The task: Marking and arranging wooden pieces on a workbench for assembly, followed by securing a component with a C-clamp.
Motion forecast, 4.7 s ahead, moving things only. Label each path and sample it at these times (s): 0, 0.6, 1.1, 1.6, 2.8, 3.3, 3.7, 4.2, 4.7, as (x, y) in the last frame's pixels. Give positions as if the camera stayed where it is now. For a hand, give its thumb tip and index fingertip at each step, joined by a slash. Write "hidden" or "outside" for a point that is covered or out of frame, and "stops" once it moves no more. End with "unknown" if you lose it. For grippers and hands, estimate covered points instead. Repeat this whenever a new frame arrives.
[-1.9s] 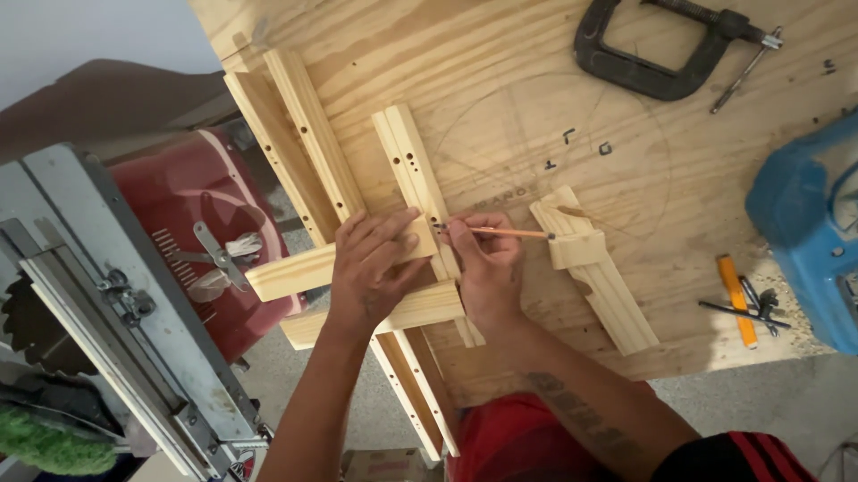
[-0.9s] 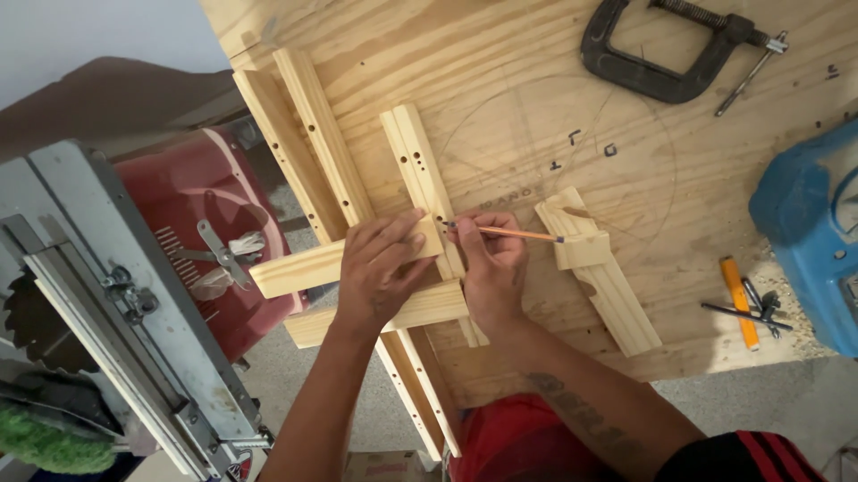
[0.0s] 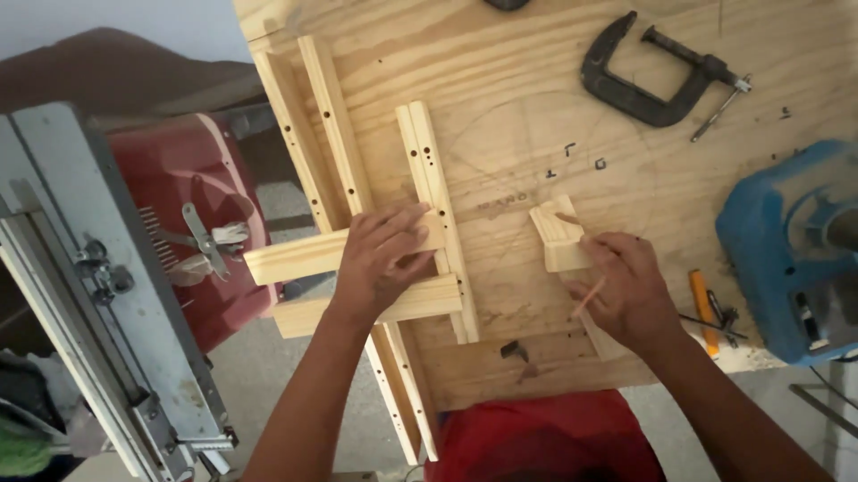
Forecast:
orange pencil: (591, 295) (493, 288) (471, 296) (475, 300) (485, 345) stops
small wooden spacer block: (571, 256) (470, 255) (445, 261) stops
right hand: (562, 285)/(583, 241) (479, 268)/(482, 249) (457, 274)/(456, 254) (464, 281)/(462, 258) (460, 311)/(465, 299) stops

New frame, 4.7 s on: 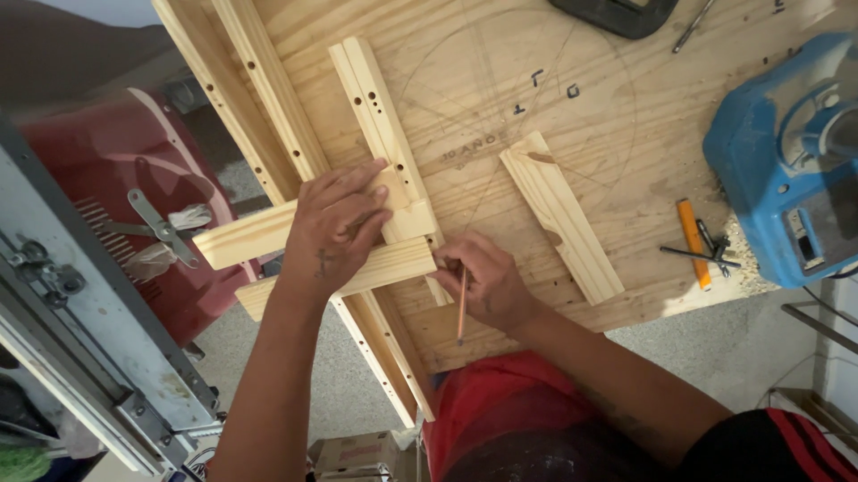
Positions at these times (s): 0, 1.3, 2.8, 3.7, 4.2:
left hand: (393, 212)/(392, 198) (395, 209)/(390, 192) (390, 210)/(390, 193) (392, 211)/(390, 196) (424, 295)/(387, 195)

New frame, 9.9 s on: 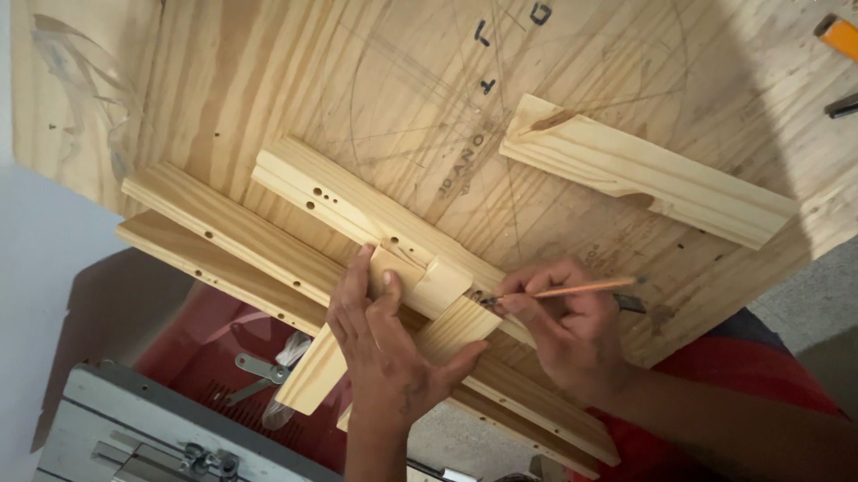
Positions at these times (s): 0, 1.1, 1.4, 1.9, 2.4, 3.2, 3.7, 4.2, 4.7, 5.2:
orange pencil: (563, 291) (566, 287) (577, 282) (459, 186) (454, 185) (457, 190) (460, 193) (457, 193) (455, 189) (470, 174)
left hand: (485, 338)/(399, 285) (484, 338)/(400, 284) (486, 340)/(398, 279) (483, 335)/(399, 289) (468, 335)/(392, 284) (468, 331)/(393, 283) (464, 329)/(388, 282) (468, 326)/(389, 281) (474, 327)/(390, 283) (466, 337)/(391, 286)
right hand: (510, 298)/(527, 300) (509, 295)/(527, 297) (527, 283)/(550, 287) (420, 208)/(429, 218) (412, 210)/(430, 215) (411, 216)/(430, 211) (415, 217)/(432, 214) (409, 220)/(429, 217) (413, 213)/(433, 210) (431, 187)/(436, 203)

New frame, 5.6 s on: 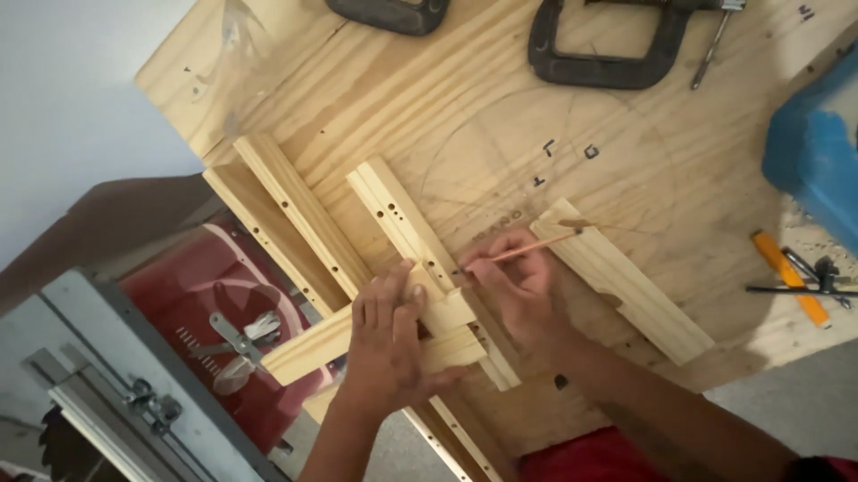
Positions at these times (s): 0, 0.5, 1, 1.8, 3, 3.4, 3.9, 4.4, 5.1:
orange pencil: (519, 250) (514, 306) (512, 311) (667, 343) (644, 294) (453, 222) (438, 233) (515, 270) (497, 291)
notched wooden slat: (622, 281) (622, 281) (622, 281) (615, 272) (411, 346) (303, 285) (300, 276) stops
left hand: (473, 371)/(421, 298) (482, 384)/(424, 297) (482, 390)/(426, 294) (489, 384)/(417, 298) (372, 396)/(280, 418) (237, 344)/(223, 340) (243, 324)/(235, 319) (370, 308)/(338, 278) (384, 268)/(336, 232)
right hand: (477, 266)/(483, 267) (463, 305)/(459, 287) (464, 317)/(465, 295) (614, 343)/(668, 284) (557, 329)/(537, 288) (389, 233)/(388, 218) (387, 227)/(389, 221) (470, 284)/(475, 259) (453, 322)/(468, 282)

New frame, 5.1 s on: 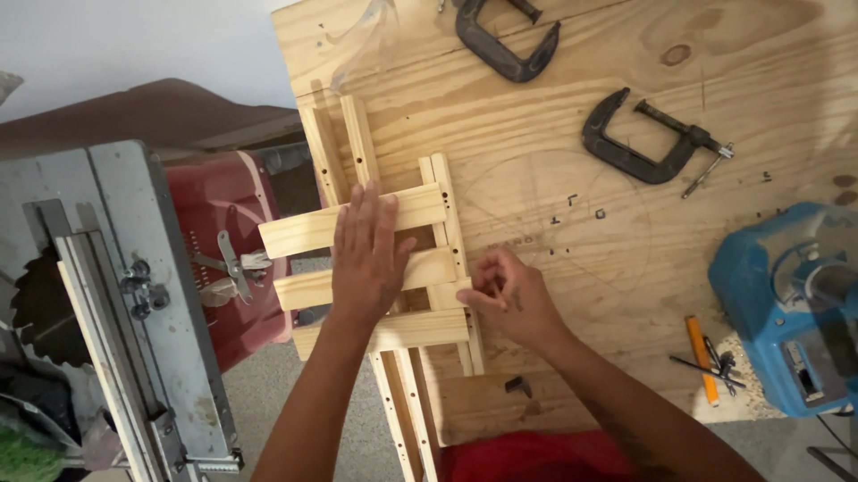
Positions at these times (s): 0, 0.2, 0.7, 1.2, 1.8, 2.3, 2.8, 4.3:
orange pencil: (496, 288) (501, 284) (542, 260) (498, 237) (488, 240) (489, 241) (490, 237) (491, 245)
small wooden spacer block: (450, 295) (457, 294) (480, 252) (443, 234) stops
left hand: (418, 239)/(395, 196) (418, 239)/(387, 197) (417, 239)/(390, 196) (414, 224)/(418, 195) (411, 224)/(414, 198) (413, 226)/(425, 205) stops
right hand: (455, 299)/(474, 275) (465, 292)/(481, 277) (495, 253)/(498, 236) (456, 229)/(466, 215) (450, 233)/(458, 213) (453, 232)/(457, 211) (455, 229)/(458, 211) (452, 249)/(457, 208)

